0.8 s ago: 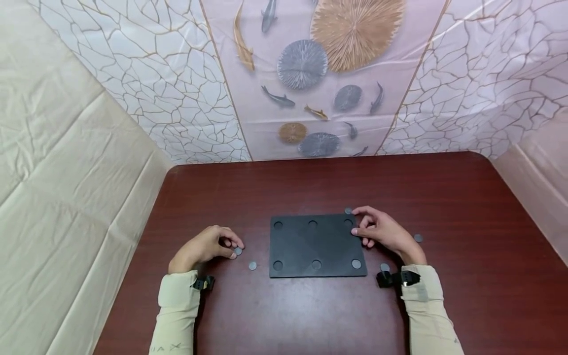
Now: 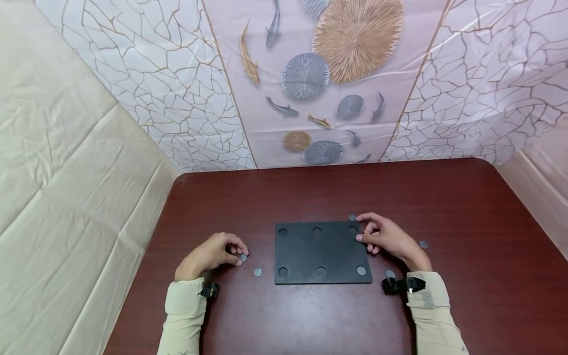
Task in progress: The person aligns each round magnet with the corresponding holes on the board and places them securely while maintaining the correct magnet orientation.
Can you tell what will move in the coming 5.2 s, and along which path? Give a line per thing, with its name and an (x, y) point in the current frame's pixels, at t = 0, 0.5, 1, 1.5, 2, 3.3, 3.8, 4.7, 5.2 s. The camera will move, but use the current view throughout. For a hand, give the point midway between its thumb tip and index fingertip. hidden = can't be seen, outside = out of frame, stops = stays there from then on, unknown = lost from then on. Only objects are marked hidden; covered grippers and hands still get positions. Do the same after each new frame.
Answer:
round gray magnet: (243, 257) (242, 256) (242, 256) (244, 254) (249, 249) (263, 245) (267, 244) (280, 244) (286, 240)
left hand: (251, 258) (249, 258) (249, 257) (251, 255) (255, 251) (271, 247) (275, 246) (288, 246) (294, 241)

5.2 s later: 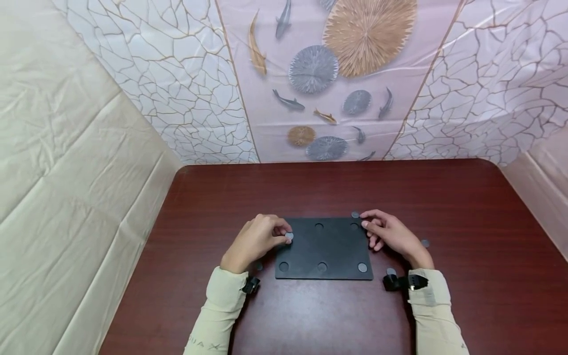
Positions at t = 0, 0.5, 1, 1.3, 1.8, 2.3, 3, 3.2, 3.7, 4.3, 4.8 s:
round gray magnet: (289, 236) (295, 234) (304, 232) (309, 230) (315, 231) (321, 228) (335, 224) (339, 223) (347, 222) (353, 226) (353, 226)
left hand: (297, 237) (302, 234) (312, 232) (316, 230) (323, 230) (328, 227) (342, 223) (346, 222) (354, 222) (359, 225) (359, 226)

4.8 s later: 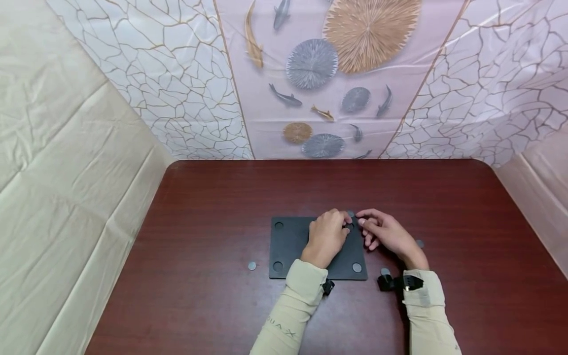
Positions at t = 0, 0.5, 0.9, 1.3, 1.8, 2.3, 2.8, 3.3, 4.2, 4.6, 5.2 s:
left hand: (355, 226) (355, 221) (356, 221) (354, 219) (339, 217) (322, 222) (301, 229) (279, 236) (259, 263) (260, 265) (261, 267)

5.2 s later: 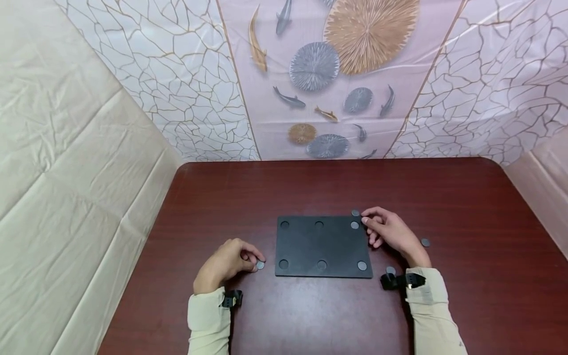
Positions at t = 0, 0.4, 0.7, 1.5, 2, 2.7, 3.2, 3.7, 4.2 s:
round gray magnet: (260, 264) (259, 264) (261, 262) (267, 253) (272, 246) (280, 232) (290, 225) (299, 224) (306, 222)
left hand: (266, 264) (264, 264) (265, 263) (272, 253) (278, 247) (285, 232) (296, 226) (306, 225) (312, 221)

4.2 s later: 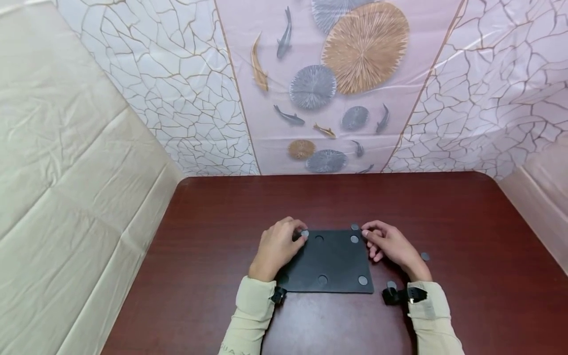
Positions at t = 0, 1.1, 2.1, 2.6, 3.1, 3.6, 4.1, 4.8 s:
round gray magnet: (305, 234) (319, 240) stops
left hand: (312, 233) (323, 245) (325, 237) (322, 238) (301, 232) (293, 240) stops

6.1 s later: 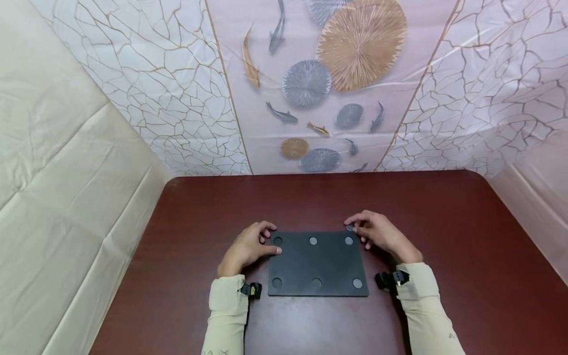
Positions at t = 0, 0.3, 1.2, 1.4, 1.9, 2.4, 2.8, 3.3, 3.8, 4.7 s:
round gray magnet: (350, 228) (350, 226) (353, 226) (353, 223) (355, 219) (350, 218) (350, 224) (343, 238) (334, 252) (329, 273)
right hand: (355, 225) (356, 225) (357, 224) (358, 223) (361, 219) (354, 220) (354, 226) (347, 239) (339, 253) (332, 272)

